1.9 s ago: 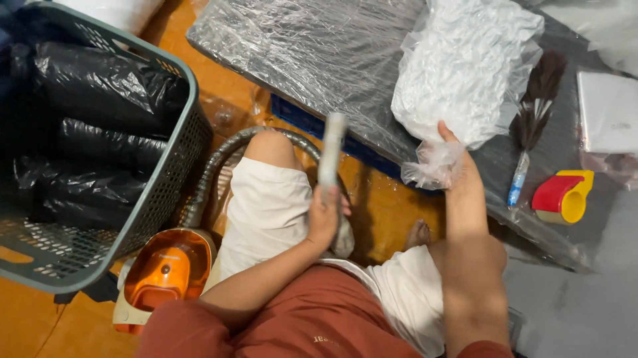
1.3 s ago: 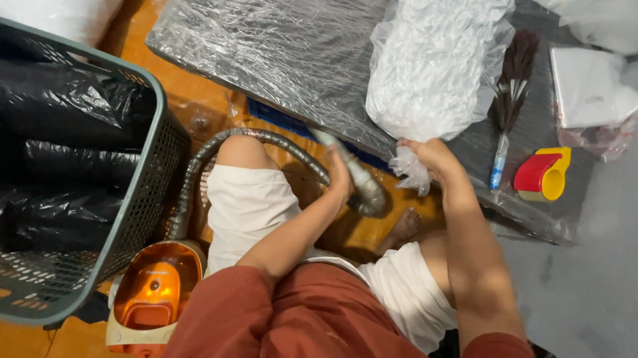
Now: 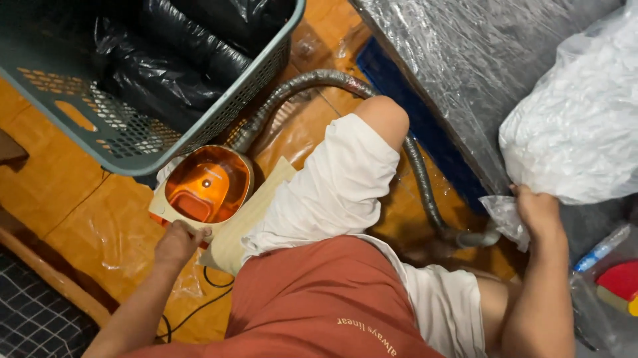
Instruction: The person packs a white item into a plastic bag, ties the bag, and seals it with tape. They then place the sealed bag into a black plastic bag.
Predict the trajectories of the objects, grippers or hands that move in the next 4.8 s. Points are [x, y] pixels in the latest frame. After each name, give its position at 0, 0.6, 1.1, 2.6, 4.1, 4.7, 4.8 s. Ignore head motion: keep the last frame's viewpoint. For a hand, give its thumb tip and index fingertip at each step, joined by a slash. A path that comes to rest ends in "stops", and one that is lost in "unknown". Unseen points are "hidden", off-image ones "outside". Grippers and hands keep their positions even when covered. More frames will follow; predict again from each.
white pillow in clear plastic bag: [583, 124] [600, 117] [634, 117] outside [605, 102] outside [625, 112]
left hand: [210, 228]/[196, 244] [208, 231]/[191, 238] [281, 129]/[264, 132] outside [568, 134]/[515, 122] [598, 232]/outside [551, 216]/[595, 175]
right hand: [514, 187]/[520, 185] [516, 186]/[519, 190] [522, 180]/[524, 191] [512, 171]/[510, 175] [492, 203]/[487, 207] [492, 184]/[485, 183] [485, 184]/[476, 186]

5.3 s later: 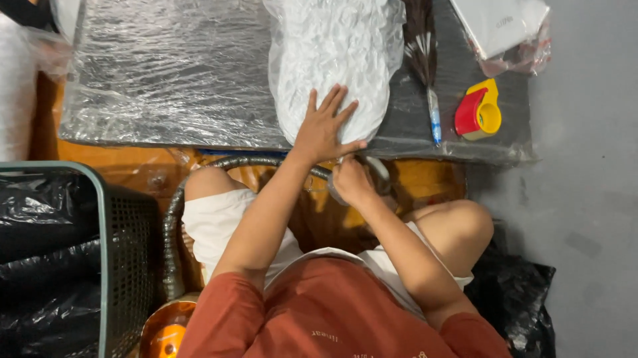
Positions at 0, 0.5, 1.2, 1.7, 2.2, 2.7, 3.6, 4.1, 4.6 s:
white pillow in clear plastic bag: [335, 60] [335, 70] [332, 67] [332, 68] [333, 71] [334, 70] [333, 69] [331, 83] [333, 89]
red and yellow tape dispenser: [478, 110] [478, 110] [478, 110] [478, 110] [478, 110] [478, 110] [478, 106] [437, 143] [376, 181]
left hand: [365, 143]/[358, 103] [319, 155]/[316, 160] [337, 156]/[333, 162] [342, 155]/[340, 159] [349, 169]/[344, 166] [345, 164]/[345, 166] [339, 160]/[349, 167] [340, 160]/[351, 168] [329, 158]/[339, 164]
right hand: [338, 165]/[344, 164] [335, 162]/[342, 167] [337, 162]/[342, 167] [338, 171]/[337, 159] [347, 174]/[350, 167] [343, 197]/[342, 178] [461, 112]/[479, 113] [460, 156]/[458, 154] [394, 186]/[390, 182]

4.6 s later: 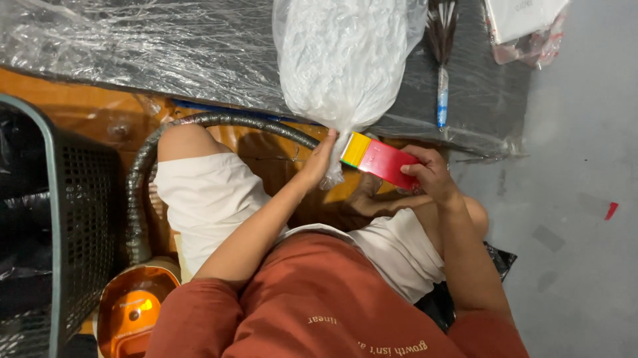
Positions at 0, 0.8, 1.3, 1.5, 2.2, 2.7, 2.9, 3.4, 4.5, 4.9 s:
red and yellow tape dispenser: [382, 161] [375, 154] [374, 154] [374, 154] [374, 155] [385, 163] [406, 171] [424, 185] [438, 169] [487, 97]
strip of clear tape: hidden hidden hidden hidden hidden [346, 145] [355, 150] [362, 157] [346, 153] [345, 154]
left hand: [331, 130]/[337, 137] [340, 135]/[350, 140] [339, 132]/[351, 139] [337, 129]/[352, 137] [343, 136]/[342, 145] [342, 136]/[339, 148] [338, 135]/[336, 147] [335, 135]/[334, 149] [327, 134]/[325, 148] [329, 134]/[328, 146]
right hand: [399, 169]/[393, 163] [394, 160]/[389, 157] [397, 165]/[390, 156] [397, 164]/[390, 155] [392, 165]/[390, 160] [399, 168]/[403, 167] [417, 174]/[422, 172] [435, 190]/[441, 189] [444, 170]/[453, 172] [476, 107]/[486, 110]

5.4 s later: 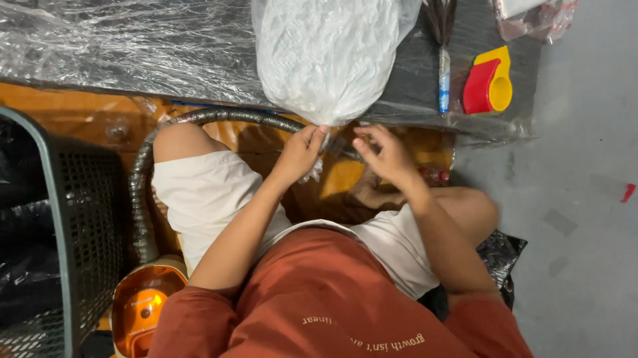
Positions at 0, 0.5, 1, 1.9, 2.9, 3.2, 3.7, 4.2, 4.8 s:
white pillow in clear plastic bag: [329, 45] [330, 47] [330, 45] [332, 45] [331, 57] [333, 61] stops
strip of clear tape: [342, 145] [339, 143] [332, 136] [337, 142] [346, 145] [343, 145] stops
left hand: [324, 127]/[323, 142] [325, 128]/[326, 153] [326, 130]/[333, 153] [326, 137]/[328, 147] [336, 151]/[334, 147] [335, 154]/[335, 151] [336, 146]/[333, 157] [336, 144]/[334, 158] [336, 140]/[341, 153]
right hand: [357, 141]/[357, 132] [351, 144]/[343, 139] [314, 138]/[313, 126] [333, 152]/[343, 156] [358, 144]/[361, 144] [346, 145]/[347, 147] [340, 158]/[339, 159] [347, 149]/[343, 146] [350, 153]/[349, 148]

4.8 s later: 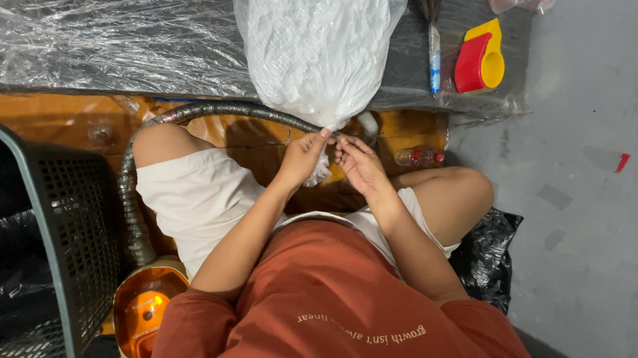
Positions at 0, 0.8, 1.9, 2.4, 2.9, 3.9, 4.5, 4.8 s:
white pillow in clear plastic bag: [317, 48] [318, 50] [320, 43] [317, 30] [316, 29] [334, 13] [334, 6] outside
left hand: [328, 128]/[333, 141] [326, 129]/[334, 143] [325, 128]/[336, 146] [322, 130]/[336, 138] [319, 128]/[328, 132] [353, 149]/[339, 131] [320, 107]/[339, 79] [310, 92]/[328, 63]
right hand: [343, 140]/[341, 136] [341, 142]/[339, 133] [323, 133]/[323, 137] [310, 128]/[302, 127] [313, 137]/[309, 137] [351, 138]/[361, 129] [351, 121]/[368, 114] [336, 128]/[368, 94]

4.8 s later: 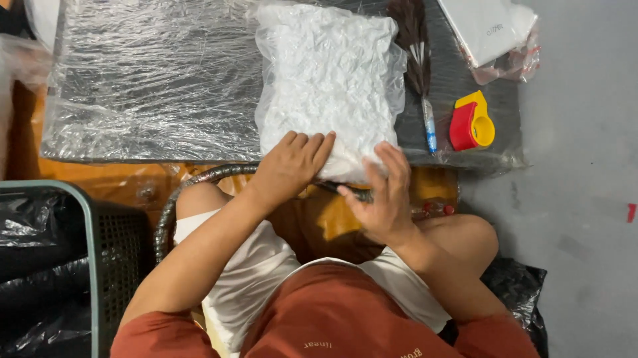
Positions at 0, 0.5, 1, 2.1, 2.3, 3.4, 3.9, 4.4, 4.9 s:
white pillow in clear plastic bag: [329, 87] [327, 72] [326, 73] [333, 60] [333, 53] [324, 109] [327, 116] [331, 97] [333, 89]
left hand: [319, 156]/[332, 134] [332, 159]/[327, 130] [338, 139]/[320, 126] [338, 114]/[324, 78] [341, 101]/[324, 73] [344, 164]/[326, 129] [348, 172]/[333, 117] [357, 111]/[320, 92] [356, 60]/[322, 67]
right hand: [339, 184]/[362, 158] [327, 162]/[334, 124] [329, 149]/[331, 103] [340, 97]/[335, 86] [341, 86]/[335, 79] [344, 175]/[351, 111] [358, 169]/[350, 118] [354, 122]/[348, 99] [356, 81]/[353, 88]

